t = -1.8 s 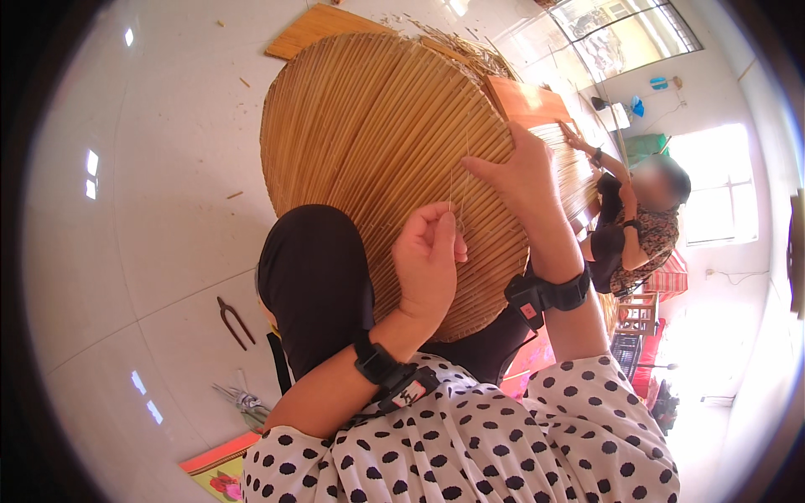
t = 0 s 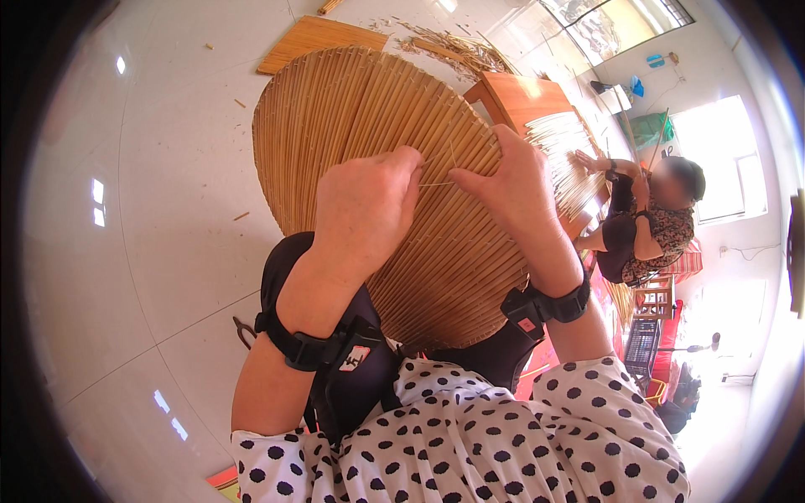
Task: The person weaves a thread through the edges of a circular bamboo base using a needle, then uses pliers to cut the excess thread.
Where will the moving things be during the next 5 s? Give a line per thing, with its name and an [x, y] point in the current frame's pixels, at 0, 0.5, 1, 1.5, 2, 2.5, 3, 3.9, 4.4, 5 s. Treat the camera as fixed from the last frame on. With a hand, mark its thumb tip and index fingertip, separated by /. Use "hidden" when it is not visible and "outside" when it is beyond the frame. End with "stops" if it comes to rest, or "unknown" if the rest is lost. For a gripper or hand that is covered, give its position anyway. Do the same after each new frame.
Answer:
round bamboo base: hidden [394, 188] [395, 195] [338, 240] [330, 305] [348, 324] [351, 319] [298, 307] [293, 303] [297, 298]
needle with thread: [428, 172] [423, 167] [399, 175] [342, 265] hidden hidden hidden hidden hidden hidden
left hand: [416, 173]/[410, 171] [407, 169]/[403, 170] [362, 179]/[357, 185] [308, 287]/[321, 275] [304, 385]/[311, 381] [325, 459]/[299, 436] [332, 445]/[309, 438] [259, 444]/[261, 431] [257, 432]/[253, 438] [260, 421]/[250, 430]

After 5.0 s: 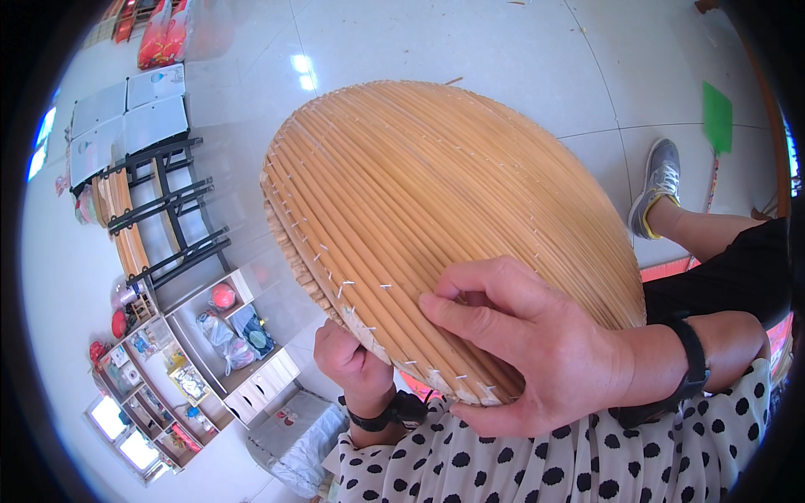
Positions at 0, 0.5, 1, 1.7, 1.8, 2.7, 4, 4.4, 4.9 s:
round bamboo base: [450, 229] [451, 222] [450, 202] [501, 138] [507, 131] [514, 117] [515, 112] [509, 125] [431, 214]
needle with thread: hidden hidden [458, 234] [479, 190] [497, 175] [510, 153] [502, 158] [524, 164] hidden
left hand: [392, 320]/[381, 323] [403, 305]/[393, 292] [453, 253]/[453, 238] [460, 207]/[479, 171] [476, 191]/[500, 157] [479, 183]/[513, 127] [472, 192]/[505, 143] [491, 185]/[518, 151] [435, 289]/[442, 278]
right hand: [466, 401]/[432, 306] [476, 391]/[442, 301] [551, 357]/[514, 219] [641, 297]/[589, 108] [659, 283]/[600, 102] [710, 258]/[620, 94] [711, 258]/[620, 91] [690, 289]/[613, 113] [544, 387]/[506, 267]

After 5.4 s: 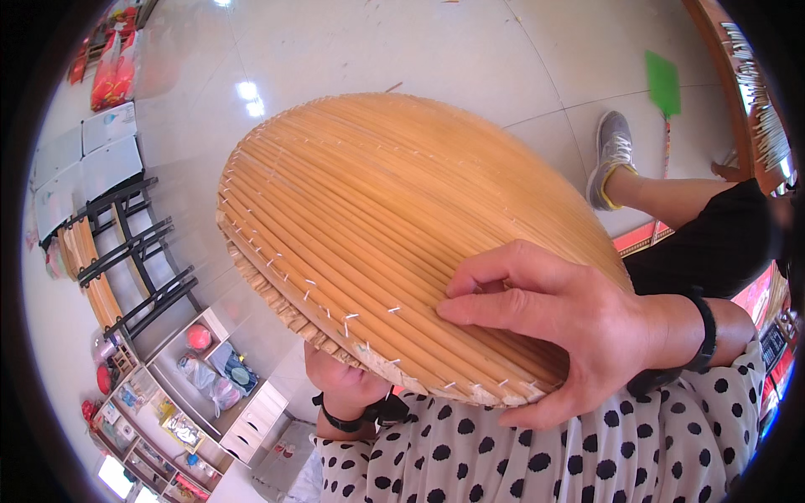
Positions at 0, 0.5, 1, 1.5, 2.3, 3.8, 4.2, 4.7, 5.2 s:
round bamboo base: [418, 236] [420, 244] [431, 238] [433, 237] [432, 239] [575, 66] [609, 99] [617, 98] [606, 88]
left hand: [406, 341]/[376, 307] [414, 354]/[350, 308] [397, 356]/[344, 305] [387, 355]/[346, 311] [388, 347]/[333, 303] [546, 106]/[528, 78] [655, 226]/[646, 197] [677, 138]/[675, 134] [678, 132]/[678, 135]
right hand: [506, 410]/[450, 307] [502, 419]/[446, 325] [508, 406]/[454, 314] [514, 407]/[455, 321] [513, 408]/[452, 328] unknown

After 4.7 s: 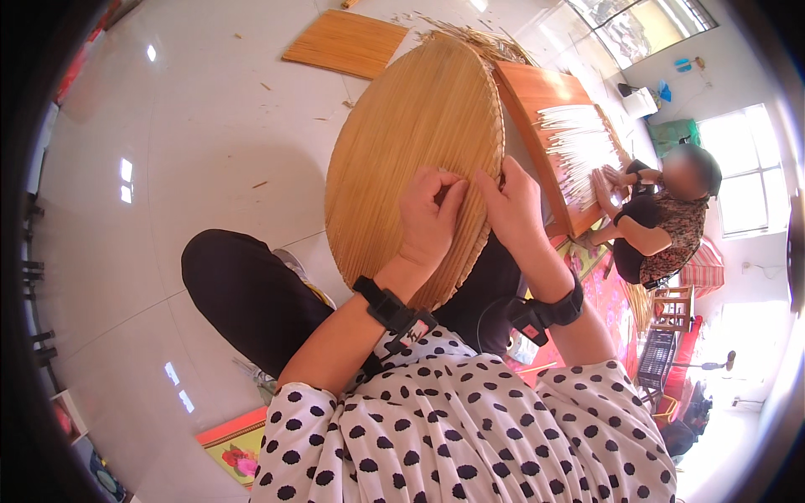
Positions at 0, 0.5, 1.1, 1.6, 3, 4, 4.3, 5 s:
needle with thread: [467, 181] [466, 177] [454, 170] [449, 172] [437, 160] [400, 155] [399, 162] [465, 208]
left hand: [460, 183]/[458, 181] [459, 178]/[458, 180] [449, 174]/[446, 175] [442, 172]/[441, 175] [411, 135]/[424, 146] [364, 117]/[374, 125] [392, 136]/[388, 145] [457, 214]/[456, 202]
right hand: [475, 173]/[498, 184] [475, 170]/[496, 176] [470, 165]/[493, 170] [463, 166]/[486, 172] [476, 166]/[493, 166] [476, 200]/[491, 196] [479, 208]/[498, 208] [482, 201]/[496, 205]

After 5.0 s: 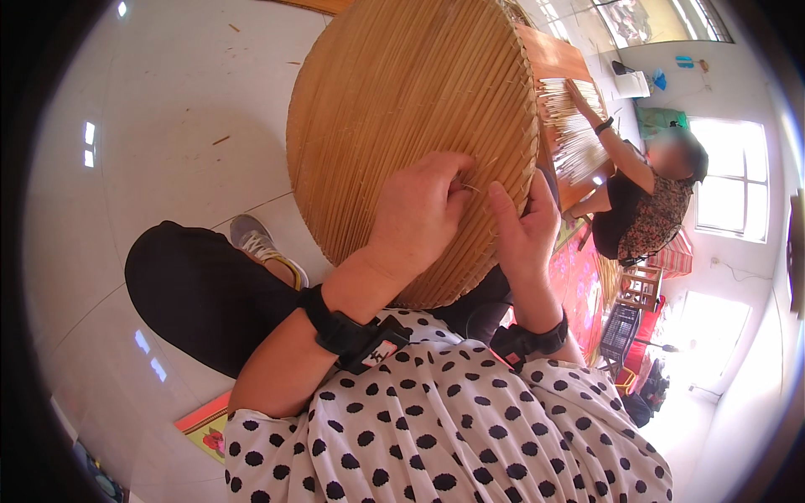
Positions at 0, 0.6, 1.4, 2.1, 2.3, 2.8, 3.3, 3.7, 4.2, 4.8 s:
needle with thread: [469, 186] [468, 178] [440, 162] [474, 186] [486, 173] [481, 166] [466, 175] [462, 202] stops
left hand: [458, 192]/[459, 178] [455, 172]/[452, 172] [434, 154]/[432, 150] [464, 192]/[461, 180] [468, 185]/[466, 177] [467, 177]/[464, 170] [457, 187]/[450, 181] [444, 215]/[439, 215] [450, 225]/[451, 218] [447, 225]/[445, 223]
right hand: [490, 182]/[505, 187] [486, 185]/[500, 188] [486, 197]/[508, 203] [488, 196]/[502, 196] [487, 197]/[502, 195] [480, 206]/[498, 195] [482, 202]/[490, 194] [478, 206]/[484, 202] [475, 209]/[482, 204] [472, 208]/[479, 202]

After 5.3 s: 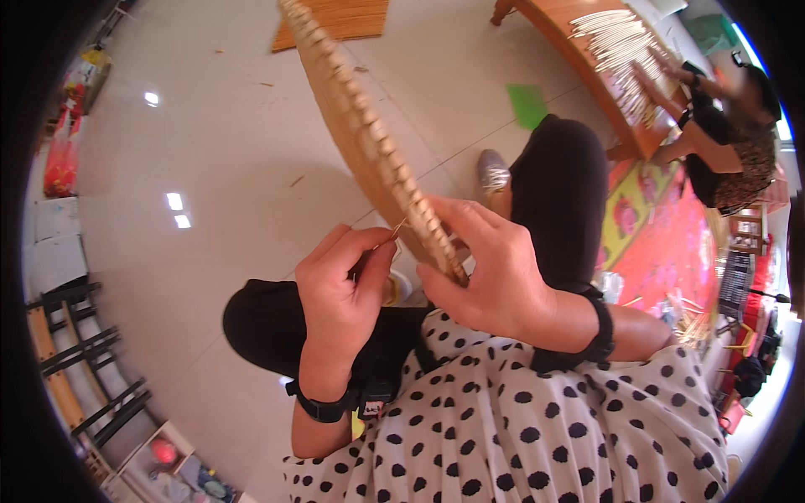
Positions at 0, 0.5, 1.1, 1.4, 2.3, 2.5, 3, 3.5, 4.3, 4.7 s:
round bamboo base: [371, 145] [301, 232] [303, 223] [300, 222] [303, 231] [306, 234] [307, 237] [297, 237] stops
left hand: [388, 246]/[389, 238] [313, 335]/[310, 319] [316, 344]/[289, 321] [319, 350]/[285, 324] [305, 346]/[270, 321] [303, 347]/[266, 322] [297, 349]/[264, 324] [312, 352]/[291, 331] [315, 353]/[293, 332] [319, 354]/[297, 332]
right hand: [431, 261]/[431, 200] [398, 357]/[355, 294] [406, 360]/[360, 287] [403, 363]/[353, 287] [412, 370]/[386, 316] [412, 368]/[396, 319] [413, 363]/[406, 317] [417, 369]/[412, 318] stops

